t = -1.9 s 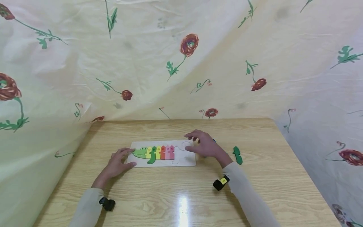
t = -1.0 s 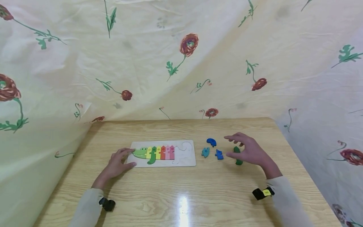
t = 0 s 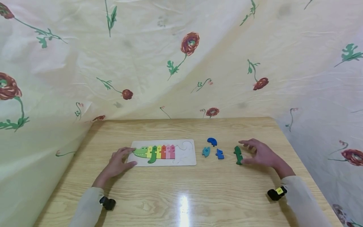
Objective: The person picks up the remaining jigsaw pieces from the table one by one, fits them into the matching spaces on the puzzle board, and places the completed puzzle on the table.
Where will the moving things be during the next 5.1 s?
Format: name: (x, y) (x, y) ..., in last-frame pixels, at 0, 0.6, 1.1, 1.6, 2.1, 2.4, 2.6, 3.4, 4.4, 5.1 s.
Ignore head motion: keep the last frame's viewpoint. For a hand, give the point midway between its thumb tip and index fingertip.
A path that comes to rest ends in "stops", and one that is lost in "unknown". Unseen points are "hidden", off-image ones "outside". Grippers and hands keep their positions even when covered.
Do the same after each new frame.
dark green crocodile leg puzzle piece: (239, 155) (238, 155) (238, 155) (239, 155) (239, 154) (236, 150) (233, 148) (214, 144) (193, 145) (183, 149)
right hand: (246, 152) (245, 154) (244, 155) (244, 155) (244, 153) (241, 150) (238, 148) (219, 144) (197, 146) (188, 150)

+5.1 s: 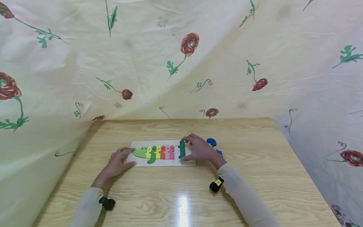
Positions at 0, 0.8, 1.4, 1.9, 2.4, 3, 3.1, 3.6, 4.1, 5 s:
dark green crocodile leg puzzle piece: (182, 149) (178, 152) stops
right hand: (187, 150) (182, 153) (182, 153) (182, 154) (182, 155) (182, 154) (182, 153) (194, 146) (215, 146) (226, 153)

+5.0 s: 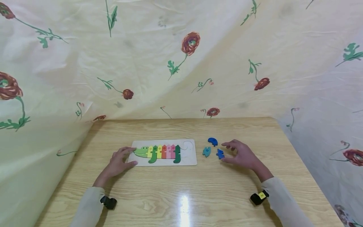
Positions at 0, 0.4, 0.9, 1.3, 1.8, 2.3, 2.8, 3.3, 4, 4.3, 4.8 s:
blue notched puzzle piece: (221, 154) (221, 154) (221, 154) (221, 154) (221, 154) (220, 151) (215, 148) (207, 146) (196, 146) (190, 147) (186, 149)
right hand: (228, 153) (227, 155) (227, 155) (227, 155) (227, 156) (226, 153) (222, 150) (214, 148) (202, 147) (196, 149) (192, 151)

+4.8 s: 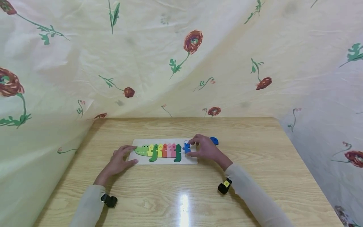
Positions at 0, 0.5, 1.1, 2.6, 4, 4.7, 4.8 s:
right hand: (193, 150) (191, 152) (190, 153) (193, 151) (214, 151) stops

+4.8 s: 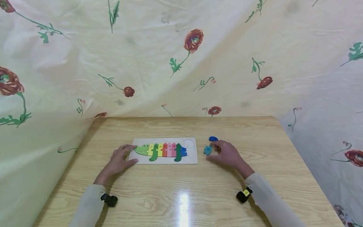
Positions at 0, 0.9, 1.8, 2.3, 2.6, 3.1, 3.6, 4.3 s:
light blue puzzle piece: (208, 150) (208, 150) (207, 145) (202, 143) (198, 144) (192, 146) (191, 148) (190, 148)
right hand: (214, 153) (215, 154) (214, 148) (208, 146) (204, 146) (199, 148) (197, 149) (196, 150)

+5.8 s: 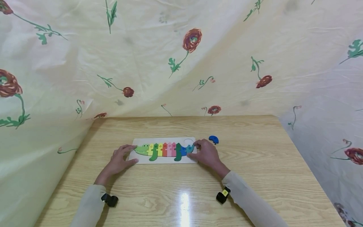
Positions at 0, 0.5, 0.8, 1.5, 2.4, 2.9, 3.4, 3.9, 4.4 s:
right hand: (196, 151) (200, 148) (206, 144) (218, 137) (221, 139) (221, 140) (221, 141) (220, 140) (216, 136)

